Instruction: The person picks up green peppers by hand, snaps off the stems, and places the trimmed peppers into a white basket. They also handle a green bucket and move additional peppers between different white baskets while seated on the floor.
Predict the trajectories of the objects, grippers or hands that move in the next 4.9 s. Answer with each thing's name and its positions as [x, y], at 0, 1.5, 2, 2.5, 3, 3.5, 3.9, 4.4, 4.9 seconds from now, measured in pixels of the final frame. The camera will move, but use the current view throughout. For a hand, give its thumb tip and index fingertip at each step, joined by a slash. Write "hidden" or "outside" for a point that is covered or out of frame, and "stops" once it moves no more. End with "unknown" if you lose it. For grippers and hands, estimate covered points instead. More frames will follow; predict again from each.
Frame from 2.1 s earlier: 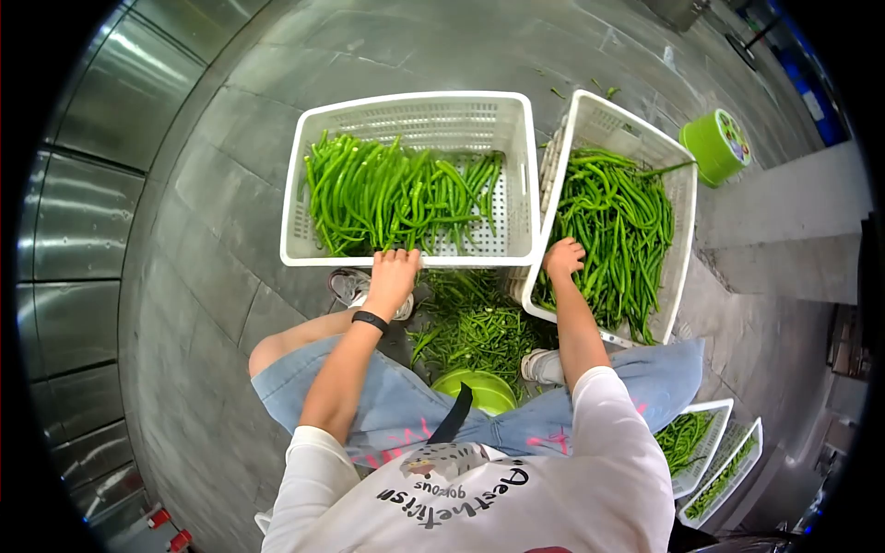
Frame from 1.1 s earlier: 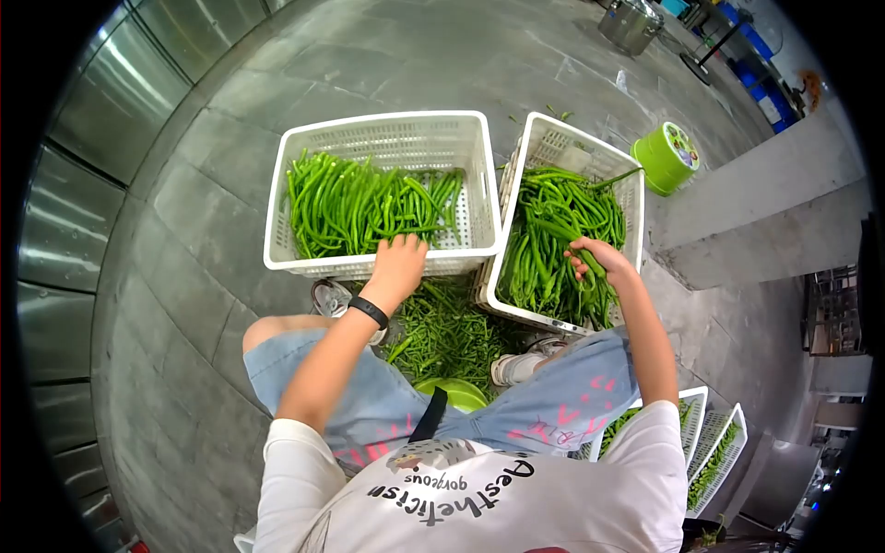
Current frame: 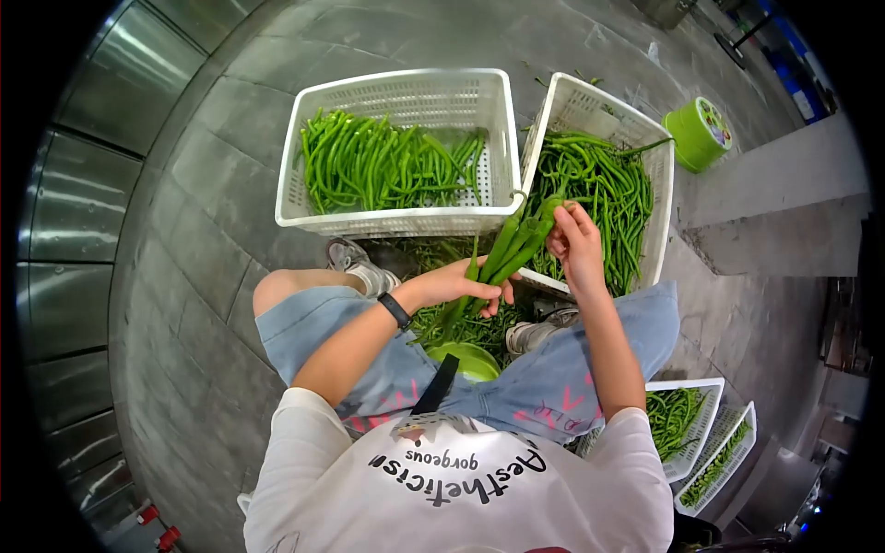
bunch of green peppers: [509, 252] [477, 247] [478, 246] [507, 265] [495, 254] [496, 264] [506, 283] [483, 246] [496, 261]
left hand: [502, 292]/[519, 276] [496, 256]/[501, 251] [496, 260]/[498, 252] [509, 292]/[514, 273] [492, 271]/[489, 250] [487, 279]/[491, 257] [486, 297]/[506, 274] [487, 268]/[475, 248] [486, 286]/[485, 261]
right hand: [557, 213]/[554, 210] [516, 251]/[518, 255] [512, 277]/[519, 278] [564, 224]/[558, 241] [525, 309]/[533, 302] [541, 256]/[536, 253] [549, 249]/[537, 260] [505, 295]/[515, 291] [493, 288]/[487, 298]

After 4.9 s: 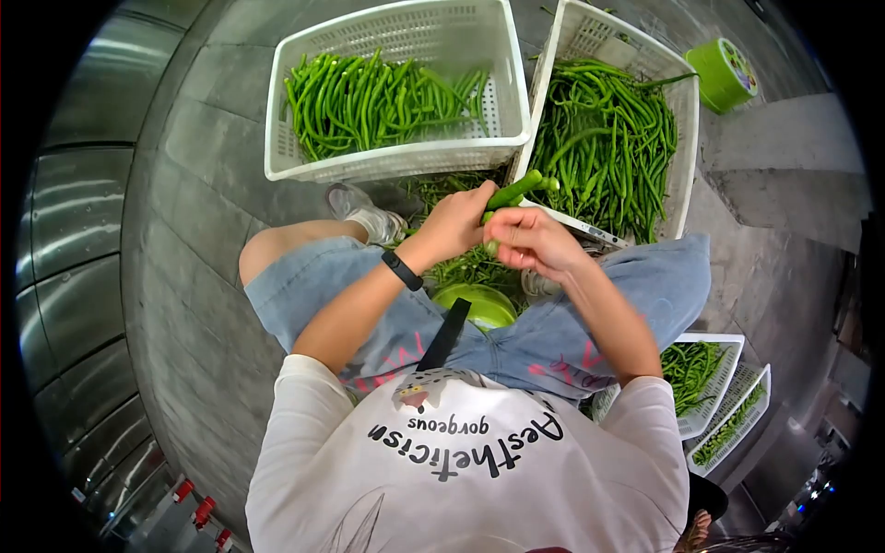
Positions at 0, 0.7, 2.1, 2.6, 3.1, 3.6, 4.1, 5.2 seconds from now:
bunch of green peppers: [503, 198] [403, 167] [433, 166] [409, 179] [442, 177] [435, 174] [478, 196] [525, 192]
left hand: [493, 226]/[490, 198] [390, 124]/[396, 132] [392, 119]/[397, 128] [361, 108]/[375, 96] [417, 123]/[422, 126] [415, 122]/[420, 123] [497, 172]/[503, 162] [516, 196]/[529, 181]
right hand: [498, 230]/[492, 241] [492, 228]/[502, 219] [467, 249]/[461, 245] [497, 219]/[486, 216] [520, 201]/[499, 193] [519, 199]/[500, 197] [477, 227]/[480, 200] [520, 191]/[514, 187]

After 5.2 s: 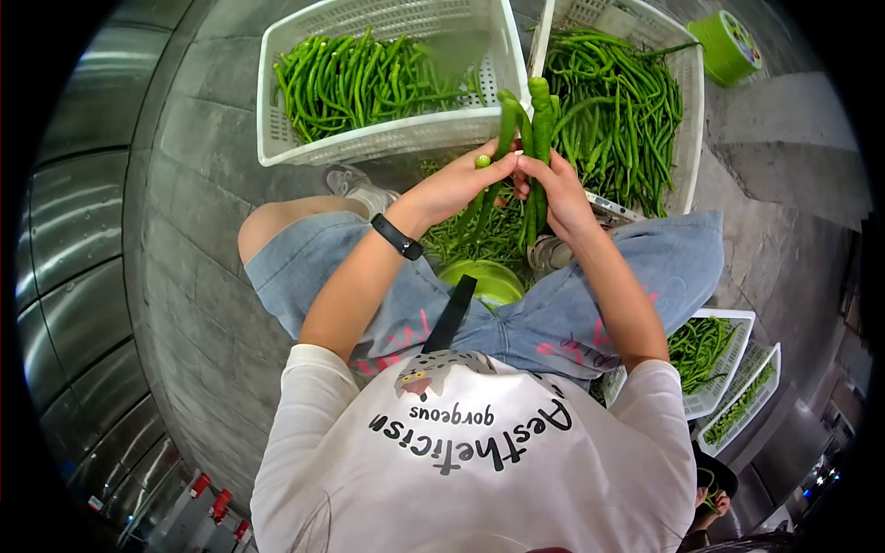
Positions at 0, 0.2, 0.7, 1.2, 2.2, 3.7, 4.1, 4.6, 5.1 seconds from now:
bunch of green peppers: [526, 159] [522, 169] [503, 175] [501, 203] [511, 138] [449, 156] [452, 49] hidden hidden
left hand: [516, 163]/[529, 147] [521, 186]/[527, 171] [485, 132]/[508, 135] [518, 170]/[521, 159] [505, 240]/[535, 213] [361, 109]/[369, 106] [365, 105]/[376, 103] [438, 166]/[440, 150] [471, 233]/[478, 216]
right hand: [520, 158]/[514, 154] [512, 165]/[507, 163] [495, 172]/[485, 183] [484, 223]/[469, 216] [494, 141]/[484, 129] [440, 180]/[439, 179] [429, 45]/[438, 45] [477, 55]/[482, 47] [562, 138]/[577, 142]

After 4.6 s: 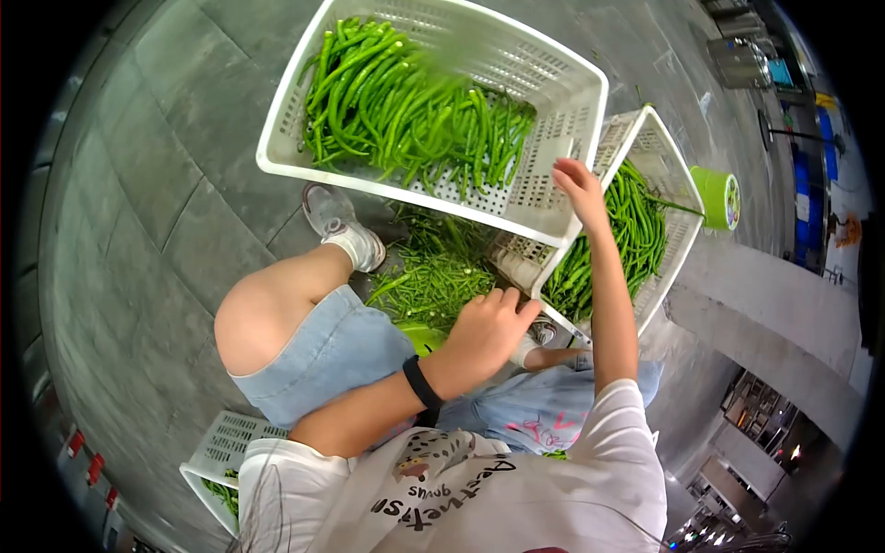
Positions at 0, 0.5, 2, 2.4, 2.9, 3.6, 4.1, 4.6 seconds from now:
long green pepper: hidden hidden [546, 353] [549, 363] [534, 332] [552, 388] [522, 322] [514, 334]
long green pepper: hidden hidden [552, 358] [555, 371] [529, 347] [548, 391] [521, 332] [527, 336]
left hand: [516, 322]/[526, 310] [477, 345]/[486, 330] [545, 361]/[571, 347] [544, 364]/[570, 357] [553, 343]/[548, 336] [560, 400]/[568, 386] [547, 330]/[548, 321] [524, 290]/[548, 292]
right hand: [556, 174]/[558, 161] [564, 261]/[570, 264] [605, 355]/[587, 359] [583, 380]/[575, 388] [570, 379]/[573, 368] [611, 392]/[598, 401] [626, 346]/[615, 361] [523, 359]/[522, 340]

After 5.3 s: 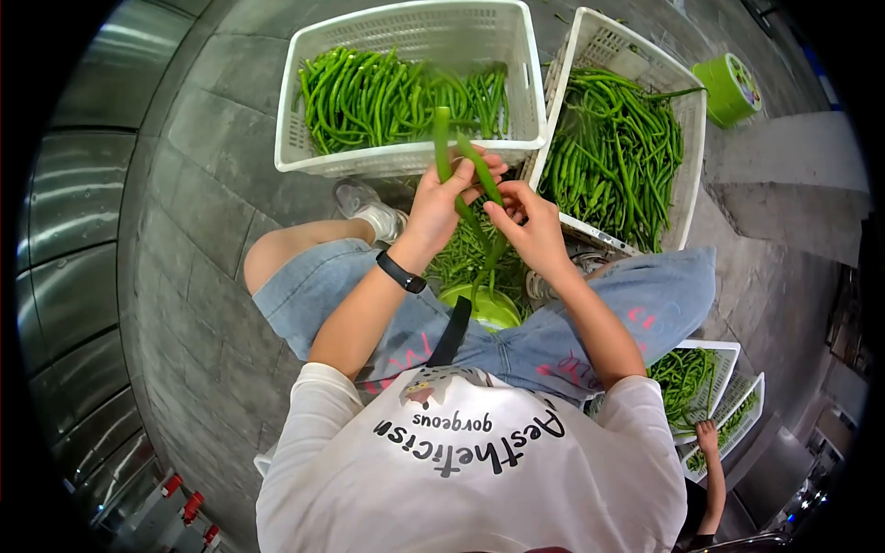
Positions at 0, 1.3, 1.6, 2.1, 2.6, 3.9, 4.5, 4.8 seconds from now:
long green pepper: [456, 198] [466, 206] [461, 205] [471, 188] [470, 199] [454, 199] [443, 198] [392, 174]
long green pepper: [494, 198] [497, 213] [500, 216] [497, 206] [498, 214] [503, 215] [495, 218] [509, 218]
left hand: [469, 160]/[481, 149] [483, 175]/[492, 173] [470, 162]/[483, 157] [489, 177]/[500, 170] [486, 175]/[497, 173] [449, 153]/[466, 148] [429, 143]/[442, 141] [373, 133]/[371, 131]
right hand: [490, 209]/[500, 196] [503, 208]/[504, 200] [508, 204]/[504, 200] [502, 219]/[511, 210] [504, 220]/[510, 213] [499, 227]/[502, 201] [498, 231]/[496, 220] [514, 231]/[515, 215]

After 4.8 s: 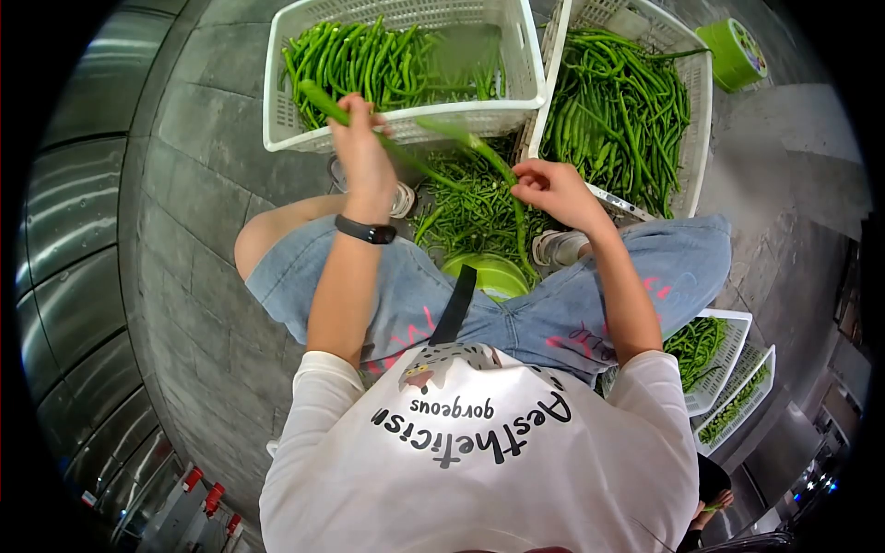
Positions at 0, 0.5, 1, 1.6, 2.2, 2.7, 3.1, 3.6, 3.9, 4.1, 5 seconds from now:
long green pepper: [380, 140] [427, 113] [472, 153] hidden hidden hidden hidden hidden hidden hidden hidden
long green pepper: [510, 180] [479, 210] hidden hidden hidden hidden hidden hidden hidden hidden hidden
small bunch of green peppers: hidden hidden hidden hidden hidden hidden [618, 136] [619, 132] [555, 174] [566, 179] [494, 156]
left hand: [356, 99]/[356, 98] [416, 104]/[426, 95] [467, 163]/[478, 152] [432, 136]/[431, 99] [417, 151]/[410, 129] [421, 149]/[414, 134] [433, 139]/[426, 124] [561, 167]/[579, 123] [542, 195]/[542, 179] [543, 194]/[543, 179] [438, 99]/[462, 105]
right hand: [517, 193]/[517, 176] [529, 174]/[530, 157] [529, 153]/[534, 142] [468, 71]/[473, 51] [582, 152]/[587, 142] [583, 186]/[591, 175] [616, 137]/[626, 146] [646, 145]/[652, 168] [561, 191]/[566, 204] [557, 192]/[557, 204] [530, 185]/[518, 146]

